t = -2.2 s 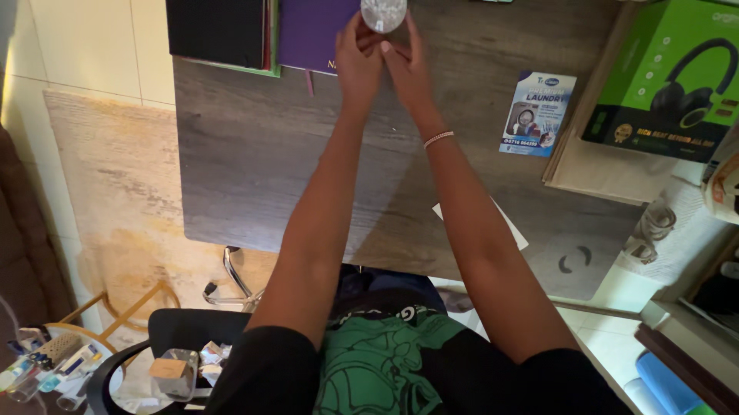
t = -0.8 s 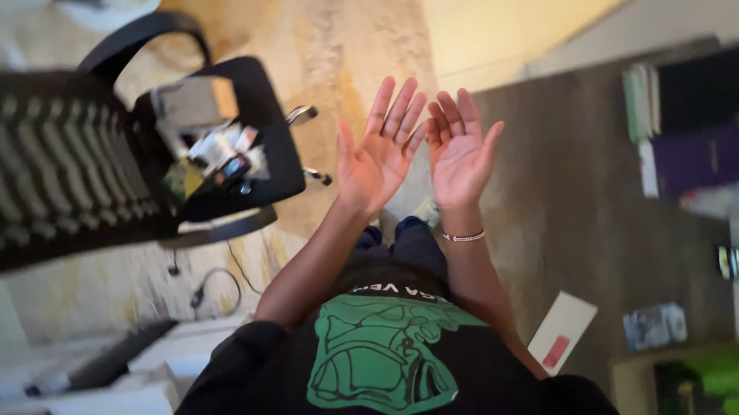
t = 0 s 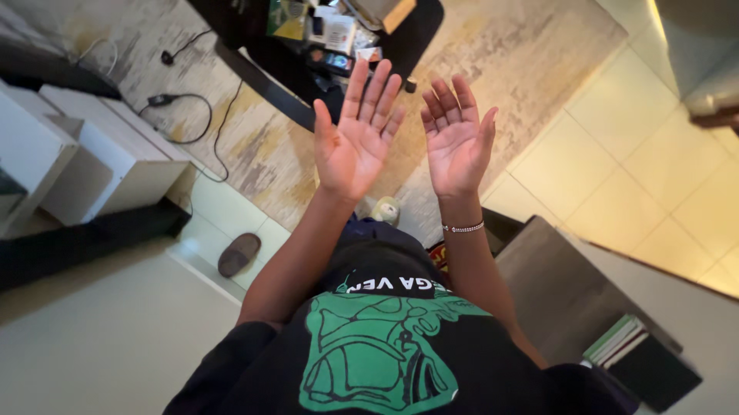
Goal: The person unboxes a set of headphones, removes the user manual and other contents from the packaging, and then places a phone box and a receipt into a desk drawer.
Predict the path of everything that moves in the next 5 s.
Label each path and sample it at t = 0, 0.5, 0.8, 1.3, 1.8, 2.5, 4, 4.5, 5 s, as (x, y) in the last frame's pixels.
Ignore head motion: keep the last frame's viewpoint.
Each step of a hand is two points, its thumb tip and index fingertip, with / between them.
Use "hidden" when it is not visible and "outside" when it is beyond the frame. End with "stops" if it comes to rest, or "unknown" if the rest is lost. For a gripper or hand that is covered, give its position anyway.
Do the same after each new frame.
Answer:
green and yellow mosquito coil packet: (286, 17) (286, 17) (286, 17) (286, 17) (286, 17) (296, 20) (333, 35) (341, 29) (332, 33)
slim white box with green stripe: hidden hidden hidden outside outside hidden (310, 1) (323, 6) (338, 39)
left hand: (314, 99)/(364, 58) outside outside outside outside (286, 35)/outside (314, 1)/outside (312, 18)/(309, 4) (321, 36)/(322, 12)
right hand: (499, 111)/(458, 75) (410, 10)/outside outside outside outside (341, 26)/(334, 35) (338, 30)/(341, 32) (343, 25)/(345, 23) (336, 35)/(343, 39)

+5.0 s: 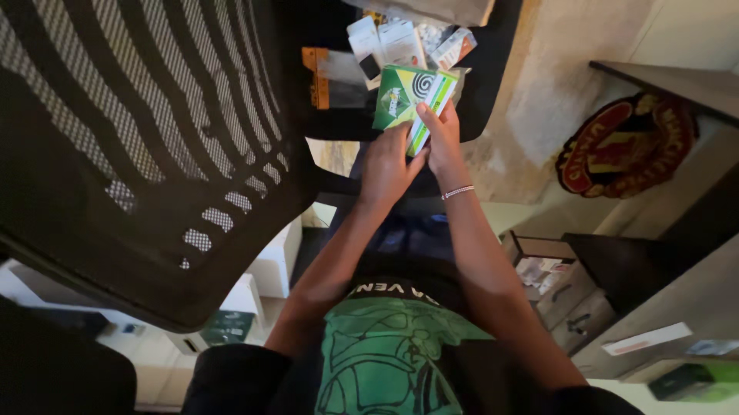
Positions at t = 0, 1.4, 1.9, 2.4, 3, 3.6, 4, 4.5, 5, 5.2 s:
green and yellow mosquito coil packet: (410, 98) (550, 335) (512, 327) (511, 301) (505, 295) (514, 297) (523, 310) (509, 331) (521, 333) (527, 330)
slim white box with green stripe: (431, 113) outside (610, 395) (568, 329) (548, 304) (567, 338) (567, 338) hidden hidden hidden
dark wooden lower desk drawer: (536, 265) (536, 265) (536, 265) (536, 265) (536, 265) (536, 265) (507, 271) (500, 266) hidden hidden
left hand: (426, 152)/(409, 122) (542, 363)/(547, 352) (559, 327)/(575, 325) (539, 271)/(552, 275) (528, 247)/(534, 250) (535, 275)/(541, 270) (540, 268)/(536, 265) (515, 264)/(516, 264) (501, 287)/(495, 287) (533, 305)/(530, 301)
right hand: (423, 106)/(426, 90) (532, 346)/(530, 320) (508, 327)/(503, 318) (507, 299)/(503, 294) (499, 293)/(504, 289) (506, 294)/(508, 292) (514, 307)/(514, 306) (502, 331)/(498, 328) (515, 329)/(511, 329) (520, 328)/(515, 328)

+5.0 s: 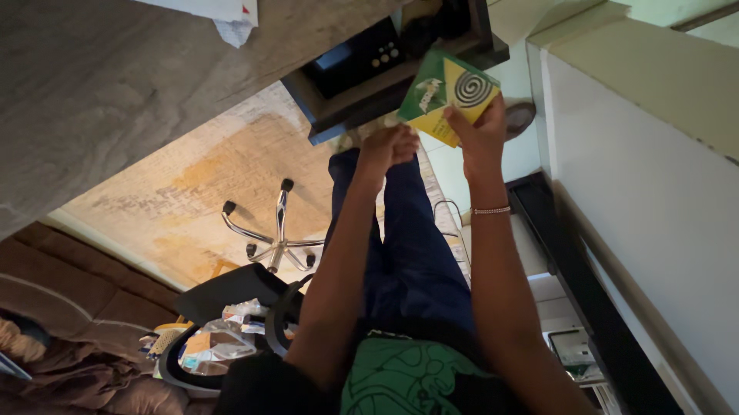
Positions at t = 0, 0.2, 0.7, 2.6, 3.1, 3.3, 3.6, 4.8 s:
green and yellow mosquito coil packet: (448, 96) (430, 89) (370, 53) (361, 54) (387, 59) (368, 57) (385, 58) (417, 115)
black smartphone: (353, 60) (353, 60) (353, 60) (335, 128) (326, 141) (323, 128) (328, 126) (428, 135)
left hand: (392, 128)/(402, 128) (360, 119)/(364, 112) (357, 78)/(338, 50) (316, 144)/(315, 135) (304, 162)/(305, 153) (295, 155)/(297, 145) (288, 148)/(287, 134) (352, 74)/(329, 37)
right hand: (447, 106)/(470, 84) (436, 103)/(474, 58) (380, 64)/(405, 6) (395, 35)/(399, 30) (413, 42)/(417, 36) (395, 39)/(403, 39) (419, 42)/(424, 33) (426, 136)/(449, 112)

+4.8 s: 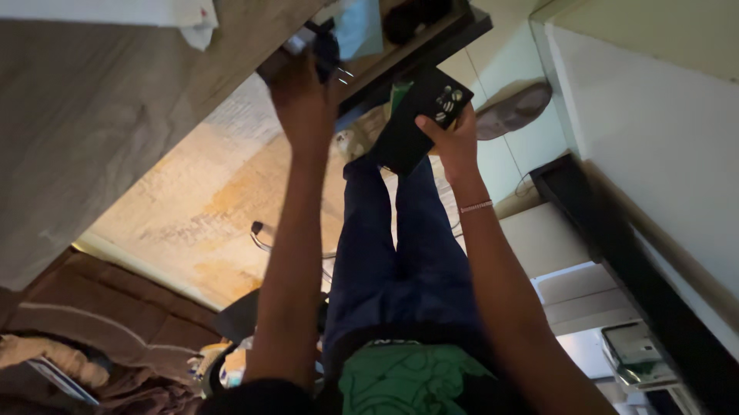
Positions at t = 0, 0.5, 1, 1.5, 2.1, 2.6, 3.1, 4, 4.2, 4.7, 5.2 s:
green and yellow mosquito coil packet: (406, 101) (425, 83) (419, 74) (382, 65) (364, 47) (343, 66) (330, 77) (310, 51) (305, 45) (305, 45) hidden
black smartphone: (420, 120) (433, 106) (431, 92) (352, 61) (307, 76) (291, 92) (292, 91) (348, 56) (335, 60) stops
light blue paper: (358, 28) (365, 21) (373, 14) hidden hidden hidden hidden hidden (334, 15) stops
right hand: (417, 120)/(440, 94) (432, 107)/(457, 81) (425, 91)/(456, 63) (378, 48)/(407, 8) (387, 28)/outside (351, 45)/(355, 30) (352, 59)/(350, 46) (388, 46)/(383, 29) (391, 87)/(389, 59) (325, 218)/(316, 183) outside

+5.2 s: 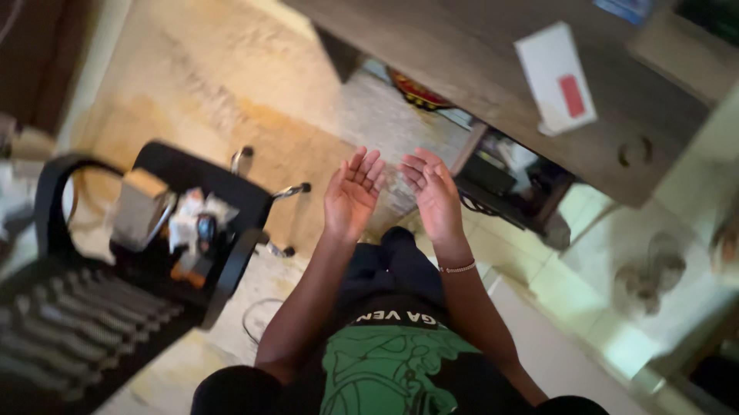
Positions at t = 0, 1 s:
left hand: (342, 167)/(362, 153) (138, 300)/(142, 272)
right hand: (430, 172)/(418, 155) (139, 233)/(135, 239)

